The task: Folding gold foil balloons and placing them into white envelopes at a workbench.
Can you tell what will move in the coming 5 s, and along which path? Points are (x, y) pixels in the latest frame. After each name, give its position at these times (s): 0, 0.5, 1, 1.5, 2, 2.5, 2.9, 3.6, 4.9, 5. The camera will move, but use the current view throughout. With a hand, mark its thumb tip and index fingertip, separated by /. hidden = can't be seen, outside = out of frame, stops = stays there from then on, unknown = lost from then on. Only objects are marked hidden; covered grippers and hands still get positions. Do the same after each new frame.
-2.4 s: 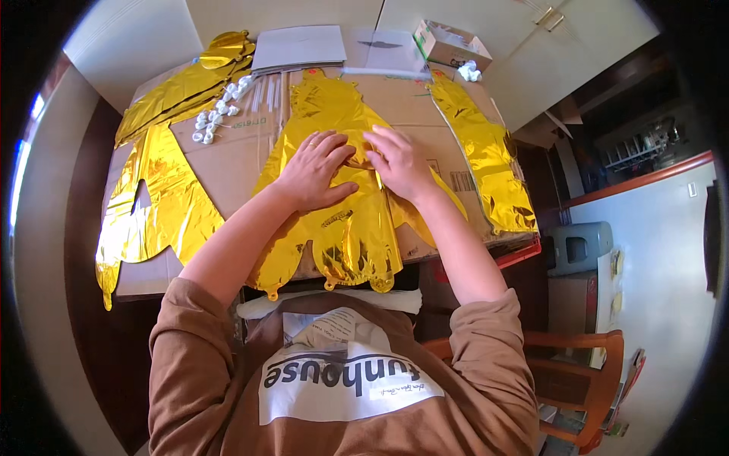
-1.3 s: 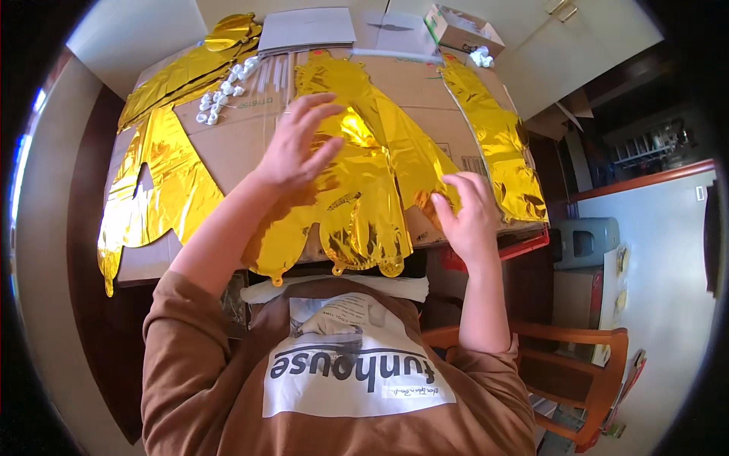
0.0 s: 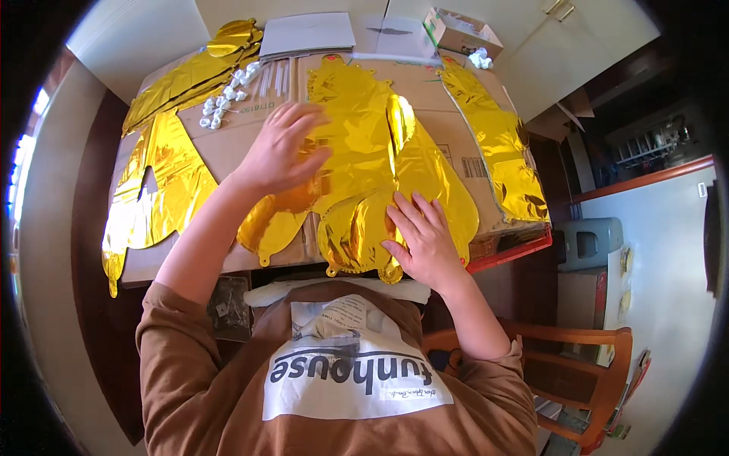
gold foil letter balloon: (359, 171) (362, 170) (366, 168) (360, 165) (361, 164) (355, 164) (353, 165) (353, 162) (349, 162) (347, 162)
left hand: (325, 156)/(329, 118) (389, 132)/(418, 123) (335, 161)/(338, 141) (336, 168)/(341, 146) (338, 167)/(341, 145) (317, 146)/(319, 127) (315, 146)/(316, 124) (322, 104)/(310, 85) (302, 121)/(309, 108) (302, 120)/(309, 107)
right hand: (387, 243)/(392, 210) (387, 244)/(392, 209) (424, 133)/(441, 128) (405, 115)/(412, 114) (390, 142)/(386, 127) (388, 149)/(385, 130) unknown

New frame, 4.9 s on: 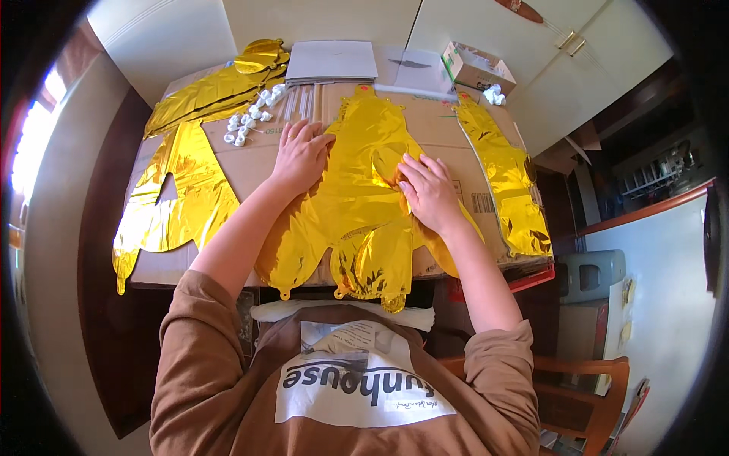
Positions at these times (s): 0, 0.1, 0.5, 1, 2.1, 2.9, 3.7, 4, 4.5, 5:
gold foil letter balloon: (364, 192) (363, 191) (364, 192) (365, 195) (364, 191) (365, 196) (373, 200) (375, 201) (369, 199) (367, 199)
left hand: (322, 148)/(330, 136) (323, 146)/(330, 134) (323, 147)/(332, 134) (324, 139)/(332, 129) (324, 141)/(332, 130) (320, 149)/(328, 135) (387, 233)/(391, 182) unknown

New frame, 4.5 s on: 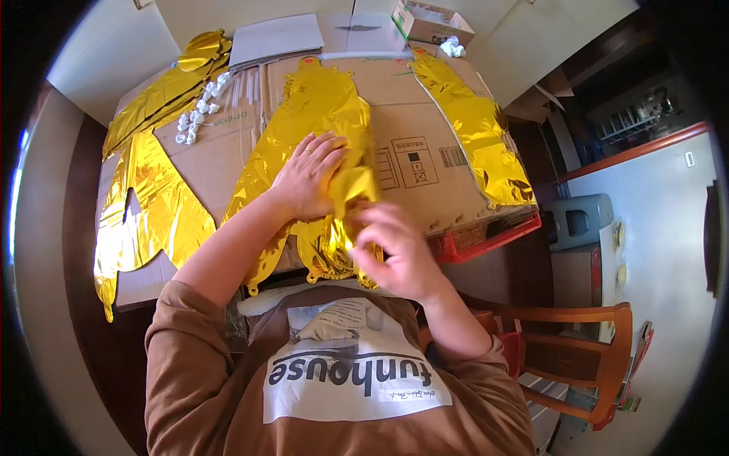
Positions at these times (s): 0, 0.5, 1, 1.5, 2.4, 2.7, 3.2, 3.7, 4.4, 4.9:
gold foil letter balloon: (328, 171) (327, 171) (329, 170) (331, 172) (329, 173) (319, 177) (310, 179) (309, 177) (322, 166) (320, 165)
left hand: (342, 194)/(346, 147) (312, 181)/(334, 144) (317, 174)/(333, 144) (356, 142)/(361, 127) (360, 140)/(364, 116) (325, 117)/(321, 101) (246, 269)/(266, 284) (289, 267)/(286, 265) (298, 178)/(299, 139) (292, 172)/(296, 136)
right hand: (361, 248)/(370, 245) (377, 174)/(376, 154) (371, 183)/(371, 157) (367, 189)/(368, 159) (369, 197)/(367, 174) (362, 203)/(359, 180) (361, 201)/(351, 174) (362, 198)/(351, 173) (365, 185)/(352, 166) (303, 223)/(294, 196)

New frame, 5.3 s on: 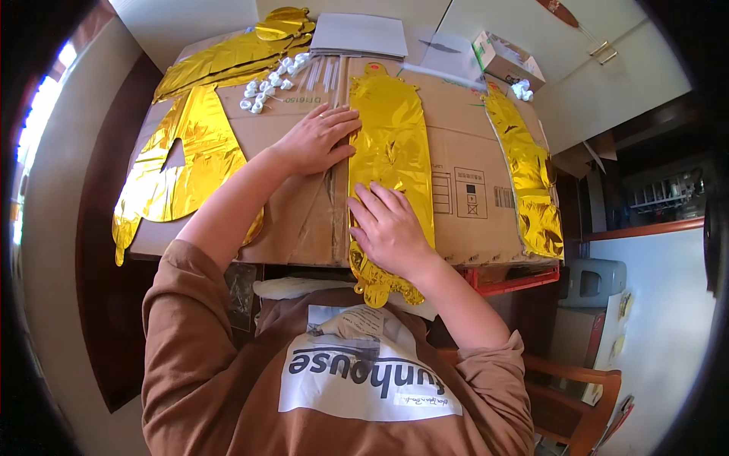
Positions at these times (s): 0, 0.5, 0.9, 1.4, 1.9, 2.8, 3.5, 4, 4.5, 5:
FALL printed card with white back: (359, 33) (359, 33) (359, 33) (359, 33) (359, 33) (361, 31) (333, 122) (350, 239) (321, 283) (304, 287)
left hand: (349, 149)/(359, 120) (350, 150)/(360, 120) (351, 146)/(359, 111) (354, 130)/(360, 109) (369, 186)/(370, 166) (370, 186)/(371, 166) (246, 141)/(273, 133) (286, 234)/(302, 226) (262, 275)/(271, 267) (241, 276)/(247, 274)
right hand: (354, 230)/(354, 200) (349, 236)/(351, 199) (347, 264)/(351, 226) (347, 265)/(349, 227) (380, 91)/(380, 78) (374, 49)/(374, 53) (422, 114)/(409, 116) (412, 225)/(400, 206) (389, 253)/(379, 241) (371, 250)/(366, 239)

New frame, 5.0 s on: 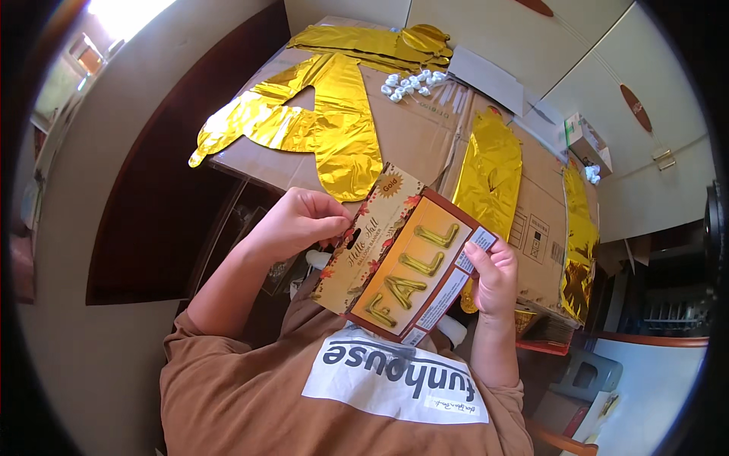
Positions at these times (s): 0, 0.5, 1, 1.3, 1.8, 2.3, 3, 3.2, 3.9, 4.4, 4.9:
FALL printed card with white back: (403, 254) (387, 246) (390, 246) (388, 245) (387, 243) (387, 244) (395, 233) (392, 242) (378, 252) (380, 270) (364, 296)
left hand: (349, 221)/(351, 224) (326, 222)/(331, 224) (317, 224)/(319, 222) (324, 222)/(329, 229) (330, 221)/(333, 229) (335, 227)/(339, 233) (307, 240)/(307, 241) (315, 217)/(321, 225) (333, 249)/(337, 250) (350, 282)/(355, 285) (375, 300)/(375, 299)
right hand: (470, 244)/(466, 236) (461, 238)/(461, 238) (461, 245)/(462, 245) (466, 243)/(465, 242) (467, 243)/(467, 242) (468, 245)/(467, 238) (469, 242)/(468, 224) (465, 242)/(463, 227) (454, 242)/(454, 229) (455, 247)/(492, 178) (409, 283)/(405, 269)

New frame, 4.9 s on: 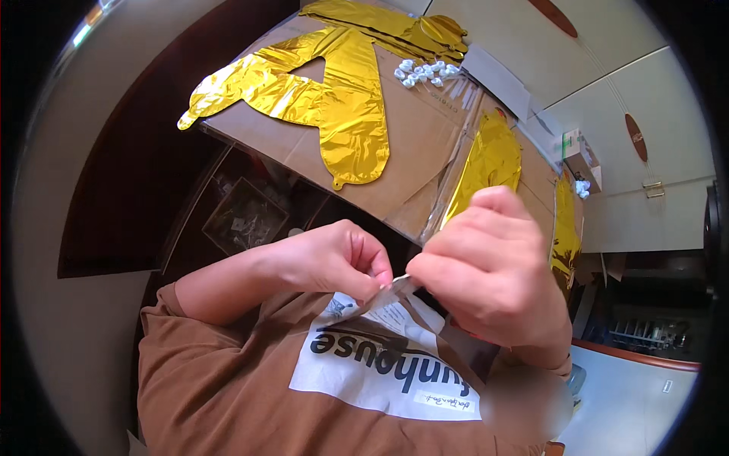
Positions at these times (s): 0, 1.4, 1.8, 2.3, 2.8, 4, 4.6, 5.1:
gold foil letter balloon: (487, 182) (487, 182) (487, 182) (486, 236) (488, 246) (492, 217) (487, 238) (489, 242)
FALL printed card with white back: (387, 294) (476, 202) (477, 205) (475, 237) (477, 249) (480, 229) (475, 238) (477, 241)
left hand: (380, 293)/(380, 291) (461, 200)/(468, 191) (451, 198)/(462, 190) (452, 226)/(467, 217) (457, 243)/(478, 233) (438, 220)/(449, 209) (434, 272)/(447, 254) (425, 270)/(444, 255)
right hand: (430, 281)/(430, 268) (497, 176)/(502, 169) (481, 288)/(477, 295) (458, 303)/(453, 296) (481, 293)/(473, 287) (462, 272)/(470, 275) (480, 287)/(492, 268) (471, 298)/(488, 278)

